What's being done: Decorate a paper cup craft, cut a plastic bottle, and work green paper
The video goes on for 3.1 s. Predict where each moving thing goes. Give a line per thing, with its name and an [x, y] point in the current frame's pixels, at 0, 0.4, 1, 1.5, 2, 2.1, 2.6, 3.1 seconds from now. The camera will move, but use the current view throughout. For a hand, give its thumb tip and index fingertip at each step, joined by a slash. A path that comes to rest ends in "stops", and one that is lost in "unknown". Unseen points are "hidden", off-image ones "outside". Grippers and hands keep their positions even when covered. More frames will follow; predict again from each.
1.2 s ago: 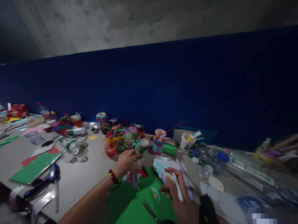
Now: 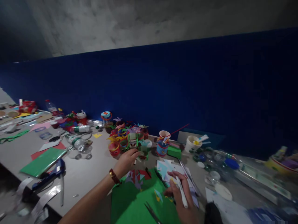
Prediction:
left hand: [134, 157]/[141, 155] [118, 155]/[120, 157] [129, 163]/[129, 153] [128, 165]/[131, 155] [128, 165]/[132, 154] [127, 165]/[132, 154] [126, 166]/[130, 154] [126, 165]/[128, 152]

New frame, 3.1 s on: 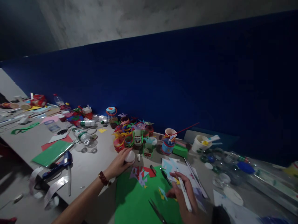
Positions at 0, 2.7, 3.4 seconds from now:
white marker pen: [184, 193] [190, 192] [204, 202]
short red paper cup with white base: [130, 157] [147, 176] [147, 176]
short green paper cup with white base: [154, 142] hidden [171, 166]
left hand: [131, 162]/[132, 149] [166, 138]/[166, 134] [168, 176]/[182, 162]
right hand: [175, 183]/[174, 175] [181, 182]/[182, 174] [195, 197]/[197, 176]

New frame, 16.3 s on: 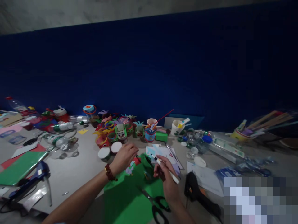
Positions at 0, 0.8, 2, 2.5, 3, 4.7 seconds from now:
white marker pen: [167, 170] [164, 174] [145, 148] stops
clear plastic bottle with green label: [223, 146] [223, 146] [223, 146] [223, 146] [229, 144] [151, 164]
small white marker cap: hidden [147, 166] [140, 147] stops
left hand: [135, 152]/[138, 152] [150, 168]/[151, 168] [142, 158]/[146, 153] [143, 186]/[154, 180] [140, 181]/[146, 177] [148, 166]/[152, 158]
right hand: [160, 163]/[158, 161] [160, 167]/[157, 172] [162, 161]/[158, 161] [222, 142]/[225, 137] [223, 148]/[228, 144] [152, 171]/[158, 162]

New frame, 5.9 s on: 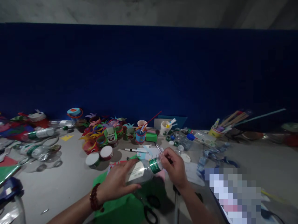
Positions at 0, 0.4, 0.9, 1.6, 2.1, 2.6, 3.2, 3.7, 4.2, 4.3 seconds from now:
clear plastic bottle with green label: [141, 172] [138, 188] [139, 174] [114, 150] [118, 139] [129, 117] [142, 110] [143, 109] [141, 111] [140, 111]
translucent white bottle cap: [162, 162] [163, 171] [162, 166] [109, 201] [113, 198] [146, 163] [146, 165] stops
left hand: [138, 186]/[138, 161] [129, 190]/[142, 180] [128, 188]/[136, 167] [108, 157]/[114, 141] [120, 145]/[119, 131] [126, 122]/[129, 113] [138, 108]/[140, 111] [141, 108]/[142, 111] [137, 109]/[140, 111] [136, 109]/[140, 110]
right hand: [160, 154]/[164, 162] [164, 174]/[160, 168] [161, 174]/[158, 156] [134, 196]/[131, 186] [117, 204]/[116, 193] [148, 171]/[144, 159] [149, 175]/[145, 162] stops

